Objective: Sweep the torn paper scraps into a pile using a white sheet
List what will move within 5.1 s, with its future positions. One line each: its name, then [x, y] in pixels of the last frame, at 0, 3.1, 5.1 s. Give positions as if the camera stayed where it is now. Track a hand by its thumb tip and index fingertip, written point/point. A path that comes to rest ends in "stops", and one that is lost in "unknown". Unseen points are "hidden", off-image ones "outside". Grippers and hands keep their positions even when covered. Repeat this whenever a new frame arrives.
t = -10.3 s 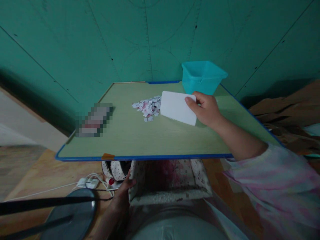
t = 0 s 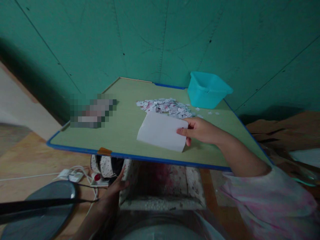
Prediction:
white glossy sheet: [162, 131] [176, 154] [171, 114]
left hand: [129, 180]/[130, 165] [121, 195]/[122, 171] [125, 186]/[122, 168]
right hand: [177, 133]/[178, 135] [195, 199]/[185, 162] [179, 115]/[176, 108]

